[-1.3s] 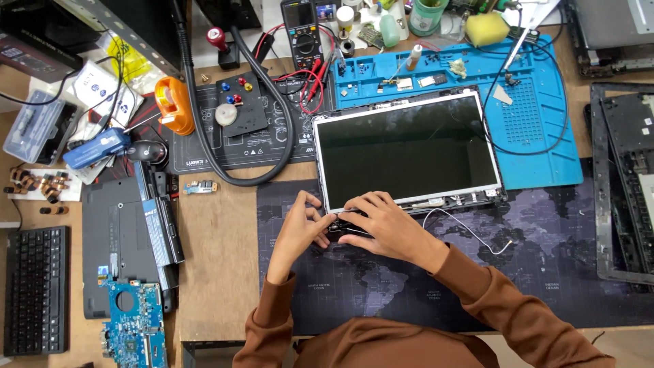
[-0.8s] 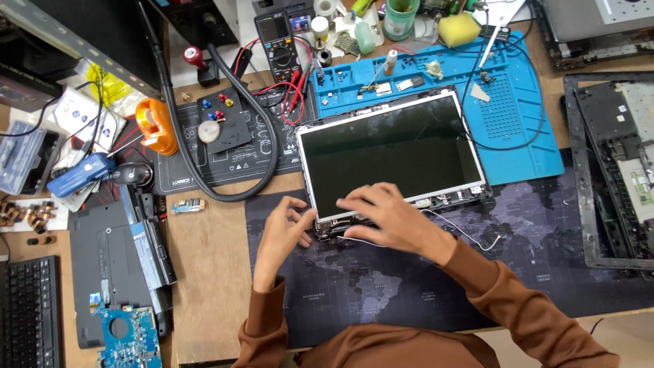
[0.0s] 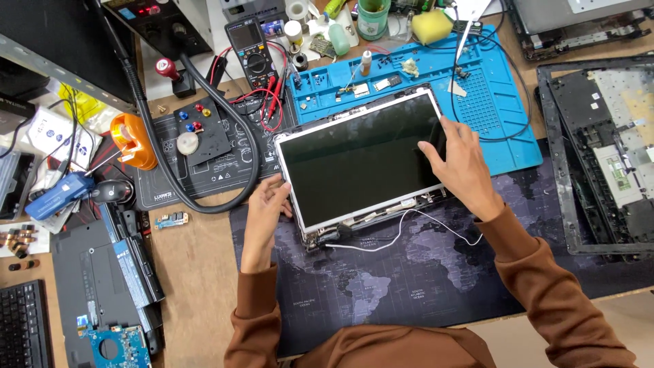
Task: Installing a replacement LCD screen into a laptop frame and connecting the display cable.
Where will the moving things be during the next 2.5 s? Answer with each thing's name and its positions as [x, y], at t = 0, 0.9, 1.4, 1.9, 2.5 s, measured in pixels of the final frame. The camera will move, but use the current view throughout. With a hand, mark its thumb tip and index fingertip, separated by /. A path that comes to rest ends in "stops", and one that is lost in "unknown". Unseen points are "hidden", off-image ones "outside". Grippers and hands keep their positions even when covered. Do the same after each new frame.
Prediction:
LCD screen in black laptop lid frame with attached cables: [366, 164] [375, 196] [375, 203] [369, 210] [295, 173]
left hand: [288, 184]/[282, 175] [319, 216]/[316, 192] [325, 222]/[309, 184] [308, 223]/[304, 211] [249, 240]/[234, 218]
right hand: [422, 145]/[441, 120] [421, 144]/[427, 124] [422, 144]/[423, 126] [423, 153]/[422, 128] [478, 156]/[470, 158]

